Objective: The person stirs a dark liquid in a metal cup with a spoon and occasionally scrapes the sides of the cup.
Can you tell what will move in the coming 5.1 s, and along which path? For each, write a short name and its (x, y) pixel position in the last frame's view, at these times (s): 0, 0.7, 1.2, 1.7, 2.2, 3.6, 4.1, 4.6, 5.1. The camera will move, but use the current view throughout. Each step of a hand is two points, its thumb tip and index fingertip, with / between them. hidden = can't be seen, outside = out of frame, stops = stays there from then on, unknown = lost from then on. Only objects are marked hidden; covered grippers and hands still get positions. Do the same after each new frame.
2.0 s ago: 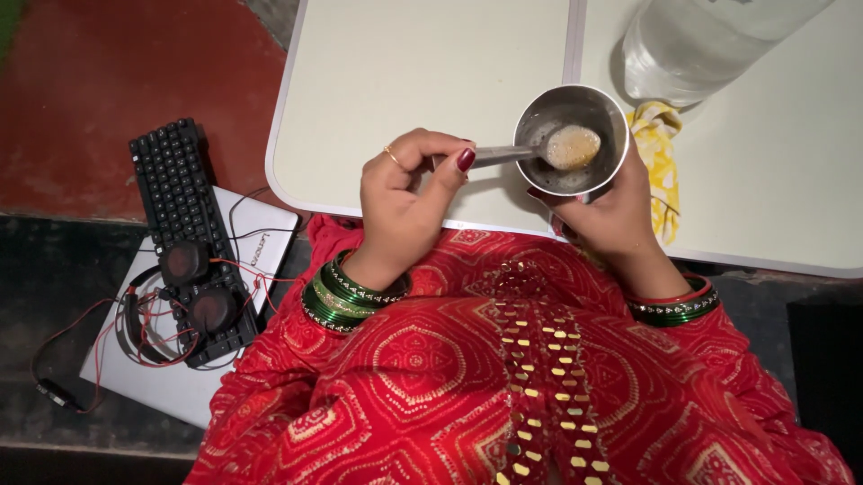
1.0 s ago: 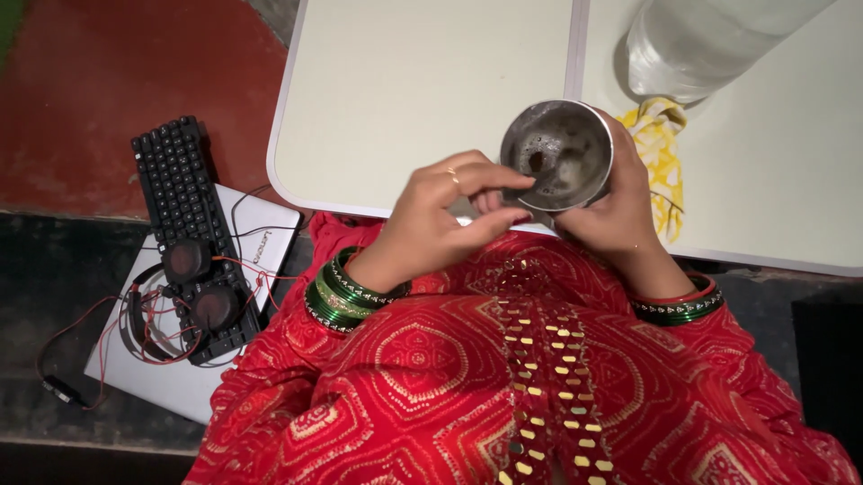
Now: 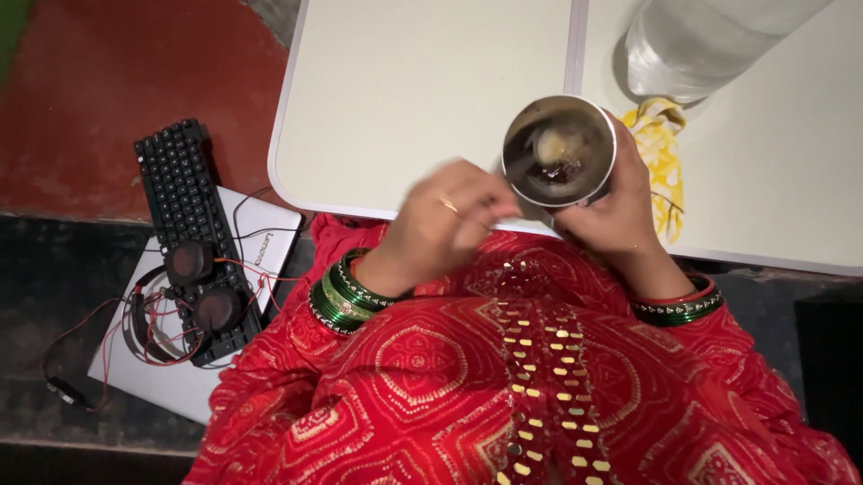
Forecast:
stainless steel cup: (560, 152) (557, 151) (548, 160) (550, 161) (552, 154) (550, 156) (552, 154) (545, 162) (543, 164)
metal spoon: (531, 170) (525, 172) (526, 181) (529, 179) (525, 169) (517, 160) (524, 169) (526, 188) (527, 189)
left hand: (518, 216)/(508, 207) (494, 187)/(498, 182) (502, 191)/(505, 188) (501, 189)/(506, 181) (501, 185)/(504, 183) (508, 202)/(505, 193) (502, 195)/(504, 190) (512, 204)/(508, 199) (509, 205)/(507, 203)
right hand: (542, 195)/(583, 112) (544, 198)/(582, 111) (539, 199)/(572, 115) (542, 199)/(574, 117) (544, 199)/(581, 112) (543, 199)/(574, 116) (538, 196)/(582, 113) (540, 200)/(569, 120) (535, 201)/(567, 119)

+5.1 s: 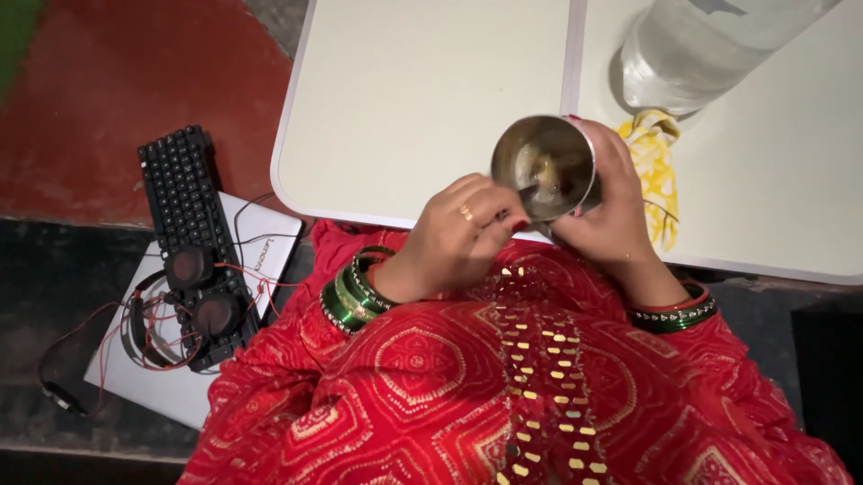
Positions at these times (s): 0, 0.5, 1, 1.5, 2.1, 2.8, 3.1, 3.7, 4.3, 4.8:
metal spoon: (527, 193) (528, 193) (524, 186) (518, 173) (524, 175) (523, 173) (526, 195) (522, 184) (527, 171) (523, 171)
left hand: (510, 208)/(508, 206) (511, 208)/(508, 202) (510, 206)/(508, 199) (508, 201)/(502, 194) (510, 201)/(507, 195) (505, 198)/(505, 188) (512, 211)/(510, 203) (510, 212)/(508, 203) (515, 208)/(516, 196) (502, 199)/(506, 190)

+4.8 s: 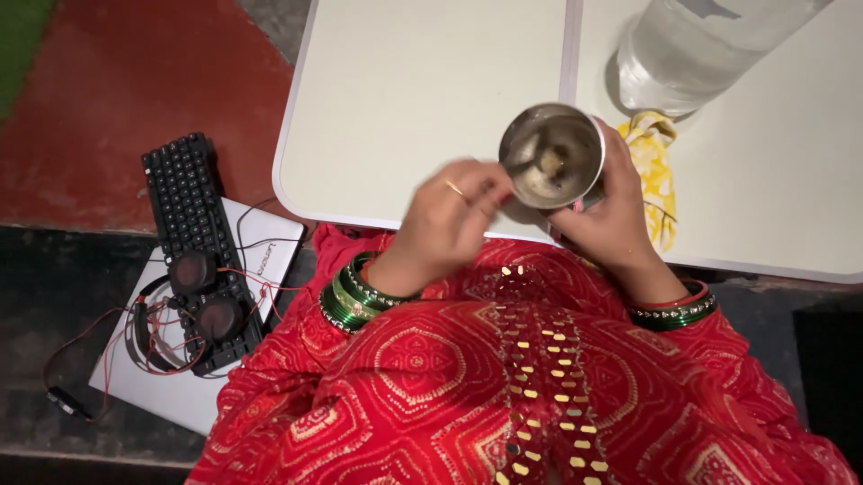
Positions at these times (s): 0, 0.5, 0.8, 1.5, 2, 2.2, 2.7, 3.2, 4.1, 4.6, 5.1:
stainless steel cup: (552, 156) (544, 162) (557, 154) (555, 155) (551, 159) (551, 159) (553, 157) (540, 169) (544, 164) (549, 158) (550, 159)
metal spoon: (522, 170) (521, 177) (505, 167) (495, 160) (494, 170) (500, 174) (499, 170) (517, 195) (519, 184) (511, 166) (519, 175)
left hand: (500, 197)/(505, 188) (506, 204)/(505, 200) (476, 208)/(473, 197) (464, 211)/(455, 199) (480, 221)/(464, 202) (490, 228)/(470, 207) (485, 242)/(461, 219) (521, 227)/(503, 214) (502, 200)/(496, 194) (504, 205)/(502, 202) (516, 207)/(508, 201)

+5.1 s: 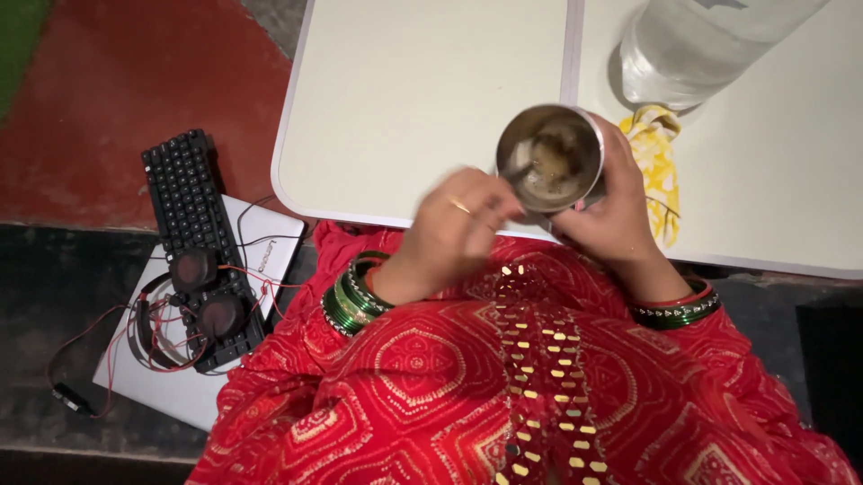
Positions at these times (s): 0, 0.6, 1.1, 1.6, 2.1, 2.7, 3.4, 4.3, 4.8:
metal spoon: (519, 175) (508, 170) (517, 172) (523, 190) (527, 191) (524, 184) (524, 178) (514, 168) (539, 187)
left hand: (516, 208)/(508, 201) (508, 206)/(499, 200) (512, 210)/(506, 203) (514, 214)/(506, 207) (499, 202)/(502, 198) (507, 201)/(502, 189) (495, 188)/(498, 186) (489, 189)/(500, 196) (522, 211)/(524, 186)

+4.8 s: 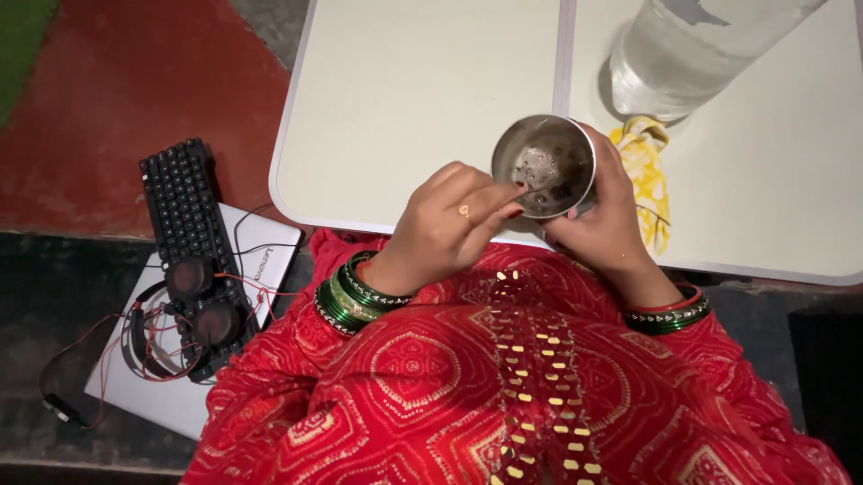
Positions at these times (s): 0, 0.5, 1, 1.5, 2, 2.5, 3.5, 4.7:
stainless steel cup: (543, 166) (544, 166) (545, 166) (547, 163) (543, 164) (567, 159) (554, 187) (550, 191)
metal spoon: (535, 189) (539, 190) (536, 186) (518, 168) (535, 188) (525, 162) (504, 159) (536, 172)
left hand: (519, 212)/(521, 187) (524, 200)/(508, 195) (519, 192)/(506, 189) (514, 191)/(503, 189) (517, 198)/(507, 192) (497, 186)/(489, 172) (484, 163)/(481, 151) (514, 150)/(519, 147)
right hand: (532, 205)/(564, 128) (528, 205)/(563, 126) (530, 204)/(566, 124) (534, 204)/(571, 123) (530, 204)/(562, 125) (534, 201)/(561, 135) (547, 228)/(558, 168) (542, 234)/(548, 167)

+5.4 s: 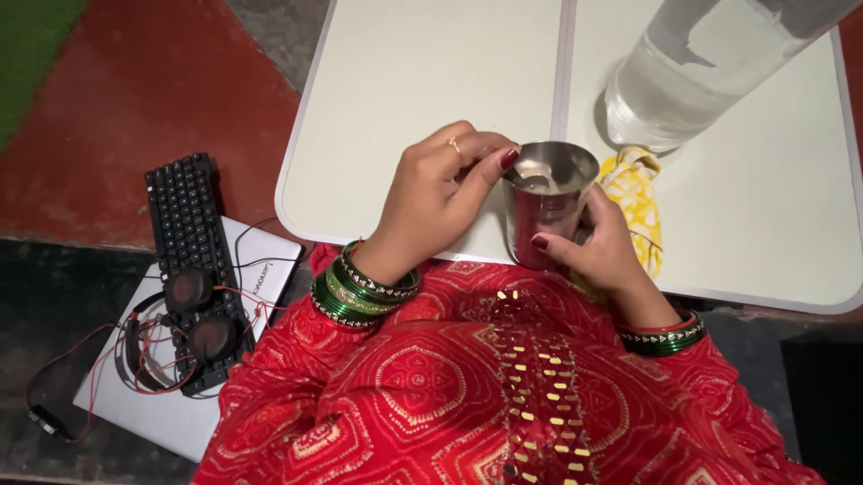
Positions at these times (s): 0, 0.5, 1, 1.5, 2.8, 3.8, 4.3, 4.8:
stainless steel cup: (547, 202) (549, 199) (554, 195) (550, 197) (548, 199) (554, 187) (552, 184) (545, 188)
metal spoon: (518, 176) (503, 153) (514, 146) (528, 168) (503, 152) (527, 183) (525, 184) (527, 197)
left hand: (506, 159)/(513, 149) (487, 130)/(495, 121) (485, 132)/(494, 117) (510, 147)/(519, 140) (480, 127)/(486, 117) (509, 189)/(514, 177) (504, 195)/(507, 180) (507, 200)/(510, 187)
right hand: (542, 239)/(550, 180) (544, 235)/(552, 181) (549, 223)/(558, 184) (538, 234)/(551, 177) (542, 229)/(548, 184) (529, 231)/(571, 153) stops

